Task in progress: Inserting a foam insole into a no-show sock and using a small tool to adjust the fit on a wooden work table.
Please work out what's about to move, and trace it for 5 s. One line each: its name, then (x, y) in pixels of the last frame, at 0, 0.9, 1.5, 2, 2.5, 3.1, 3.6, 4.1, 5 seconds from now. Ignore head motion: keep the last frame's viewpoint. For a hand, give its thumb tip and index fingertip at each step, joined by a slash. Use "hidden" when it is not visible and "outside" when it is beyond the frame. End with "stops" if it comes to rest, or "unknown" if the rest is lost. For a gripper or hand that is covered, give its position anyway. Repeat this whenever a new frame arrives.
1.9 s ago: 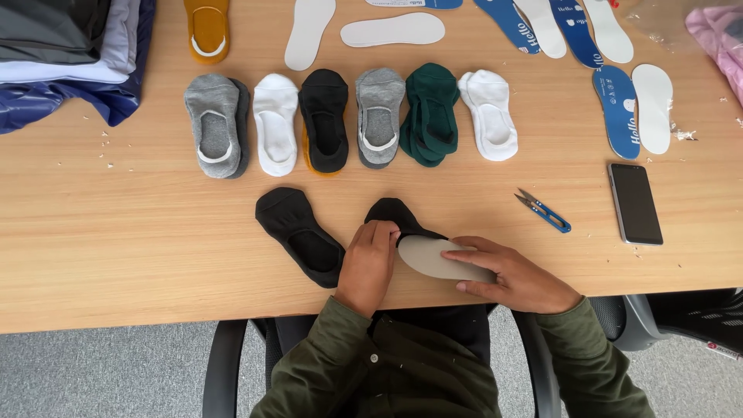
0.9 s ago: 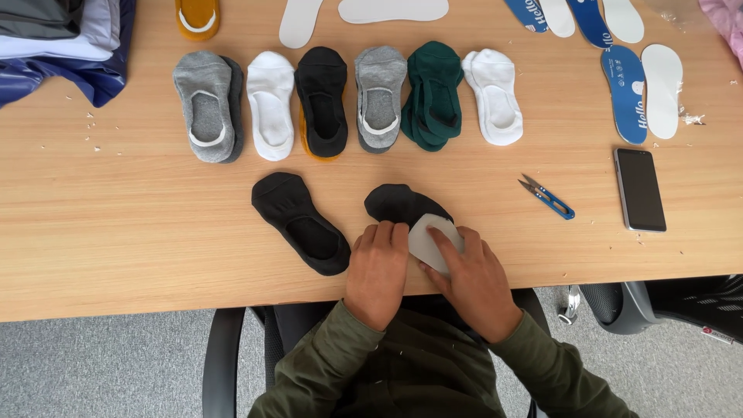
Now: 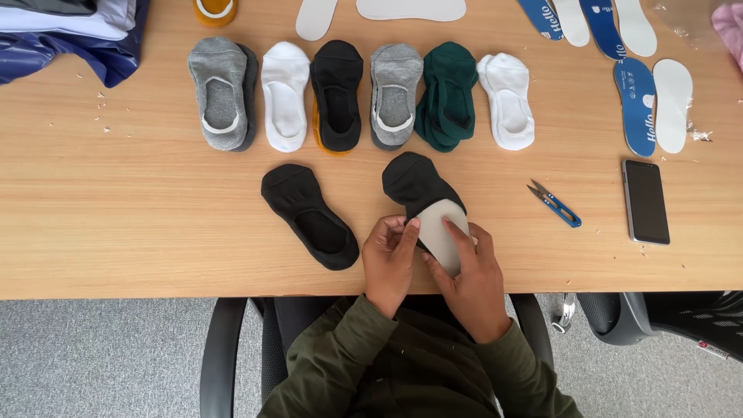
black no-show sock: (426, 196) (411, 215) (398, 265) (400, 309) (405, 320) (417, 323) (427, 330) (412, 335) (405, 294)
off-white foam insole: (443, 233) (434, 247) (407, 338) (406, 362) (408, 371) (416, 367) (428, 363) (412, 363) (412, 322)
left hand: (415, 221)/(412, 221) (423, 243)/(415, 249) (395, 287)/(390, 289) (401, 323)/(366, 282) (399, 332)/(389, 345) (391, 340)/(387, 336) (415, 369)/(409, 363) (395, 322)/(378, 289) (410, 296)/(407, 262)
right hand: (428, 254)/(447, 220) (422, 273)/(429, 236) (432, 285)/(430, 274) (438, 343)/(434, 348) (435, 347)/(436, 352) (442, 335)/(448, 348) (440, 337)/(441, 348) (440, 346)/(453, 376) (430, 321)/(420, 321)

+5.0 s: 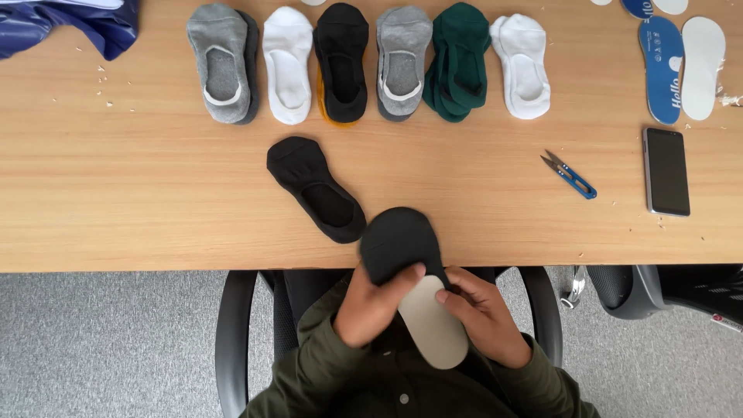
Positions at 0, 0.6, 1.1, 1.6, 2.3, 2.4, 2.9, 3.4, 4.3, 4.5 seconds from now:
black no-show sock: (413, 265) (383, 222) (366, 213) (362, 206) (361, 210) (358, 208) (341, 200) (335, 198) (343, 205) (348, 207)
off-white foam insole: (420, 293) (395, 246) (377, 235) (374, 225) (373, 229) (370, 226) (355, 212) (349, 211) (355, 215) (359, 217)
left hand: (418, 266)/(415, 233) (381, 207)/(373, 180) (357, 196)/(354, 174) (351, 192)/(346, 171) (352, 196)/(347, 172) (374, 216)/(361, 178) (376, 221)/(357, 172) (367, 216)/(343, 173) (372, 217)/(349, 176) (375, 218)/(351, 178)
right hand: (439, 292)/(428, 292) (422, 285)/(424, 272) (443, 310)/(434, 305) (417, 311)/(420, 304) (433, 281)/(424, 281) (436, 281)/(420, 280) (409, 275)/(422, 275) (402, 279)/(409, 269) (414, 279)/(420, 285) (399, 288)/(405, 279)

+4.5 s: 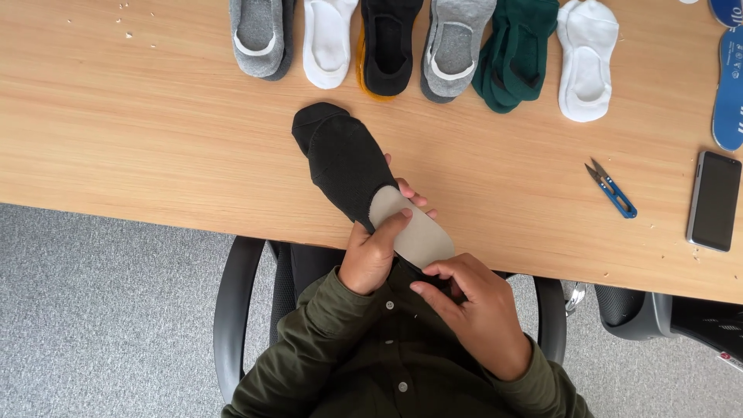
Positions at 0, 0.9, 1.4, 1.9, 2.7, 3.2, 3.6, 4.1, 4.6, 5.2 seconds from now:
black no-show sock: (377, 192) (382, 205) (362, 225) (371, 237) (377, 249) (403, 252) (375, 257) (380, 269) (384, 249) (448, 199)
off-white foam insole: (388, 204) (396, 213) (379, 229) (388, 236) (396, 247) (419, 246) (389, 257) (391, 267) (395, 253) (445, 204)
left hand: (406, 208)/(385, 160) (396, 211)/(391, 171) (400, 236)/(388, 181) (402, 239)/(395, 200) (408, 258)/(405, 209) (425, 254)/(415, 215) (436, 256)/(421, 235) (434, 277)/(429, 255) (432, 252)/(429, 233) (437, 227)/(447, 225)
right hand: (419, 286)/(427, 278) (423, 289)/(426, 275) (438, 292)/(434, 283) (459, 262)/(464, 258) (468, 269)/(473, 255) (498, 253)/(497, 255) (477, 251)/(486, 262) (452, 263)/(459, 241) (455, 250)/(457, 255) (472, 234)/(464, 216)

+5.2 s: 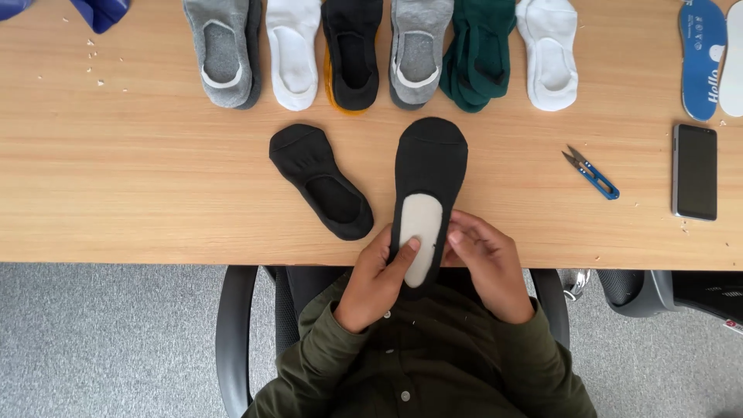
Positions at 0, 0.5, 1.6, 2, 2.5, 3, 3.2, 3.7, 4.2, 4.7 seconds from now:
black no-show sock: (425, 203) (429, 211) (456, 219) (425, 208) (414, 221) (388, 233) (386, 238) (387, 238) (384, 244) (387, 244)
off-white foam insole: (423, 209) (427, 218) (450, 231) (424, 218) (415, 231) (391, 245) (389, 251) (389, 248) (387, 256) (391, 257)
left hand: (415, 233)/(426, 229) (425, 246)/(438, 230) (439, 273)/(443, 269) (427, 268)/(425, 242) (421, 269)/(430, 248) (415, 279)/(428, 251) (423, 279)/(429, 258) (431, 284)/(425, 263) (433, 278)/(430, 271) (432, 275)/(434, 269)
right hand: (453, 234)/(445, 217) (442, 229)/(438, 225) (464, 249)/(458, 251) (437, 283)/(455, 257) (449, 268)/(451, 246) (443, 284)/(442, 269) (444, 287)/(444, 277) (446, 295)/(445, 288) (440, 288)/(442, 283) (446, 287)/(443, 282)

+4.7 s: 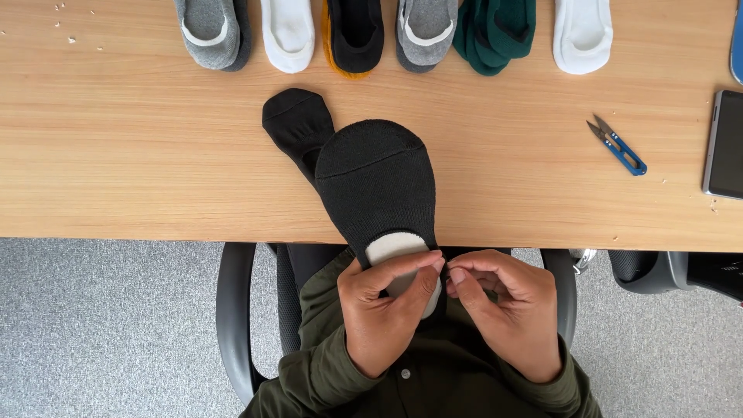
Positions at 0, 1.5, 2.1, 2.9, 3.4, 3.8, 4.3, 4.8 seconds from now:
black no-show sock: (390, 228) (385, 213) (387, 209) (381, 213) (385, 214) (382, 211) (380, 211) (373, 210)
off-white foam insole: (395, 242) (389, 227) (391, 222) (387, 226) (390, 227) (388, 224) (387, 223) (380, 222)
blue thread snips: (618, 145) (588, 212) (471, 268) (464, 277) (455, 269) (444, 263) (436, 259) (490, 264)
left hand: (439, 263)/(442, 257) (434, 249)/(433, 242) (428, 251)/(433, 239) (419, 253)/(429, 232) (420, 253)/(430, 233) (413, 251)/(424, 229) (409, 247)/(420, 228) (407, 246)/(418, 227)
right hand: (454, 273)/(451, 268) (603, 193)/(590, 188) (439, 264)/(447, 274) (448, 277)/(454, 254) (445, 272)/(447, 252) (441, 269)/(441, 251) (437, 265)/(436, 249) (469, 257)/(476, 235)

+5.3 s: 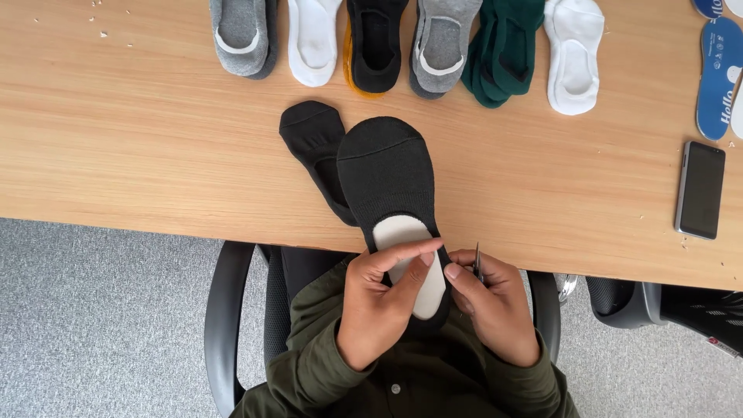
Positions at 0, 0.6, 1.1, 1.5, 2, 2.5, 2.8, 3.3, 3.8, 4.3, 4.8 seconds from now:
off-white foam insole: (401, 225) (402, 236) (407, 237) (408, 233) (407, 242) (408, 239) (402, 240) (397, 231) (396, 236) (396, 238) (398, 242)
blue thread snips: (478, 271) (489, 286) (503, 257) (529, 267) (493, 285) (494, 291) (483, 297) (486, 295) (483, 303) (491, 298) (488, 297)
left hand: (431, 256)/(445, 245) (450, 274)/(450, 256) (450, 268)/(452, 252) (451, 266)/(452, 251) (455, 269)/(460, 259) (450, 265)/(456, 255) (450, 264)/(455, 253) (443, 262)/(446, 251) (443, 267)/(446, 259) (448, 271)/(448, 262) (452, 276)/(452, 267)
right hand: (453, 268)/(443, 270) (455, 279)/(451, 282) (477, 252)/(466, 251) (496, 248)/(502, 230) (459, 275)/(457, 276) (459, 280)/(458, 275) (450, 290)/(453, 285) (452, 296)/(452, 280) (452, 300)/(453, 291) (456, 298)/(462, 293) (455, 302)/(454, 293)

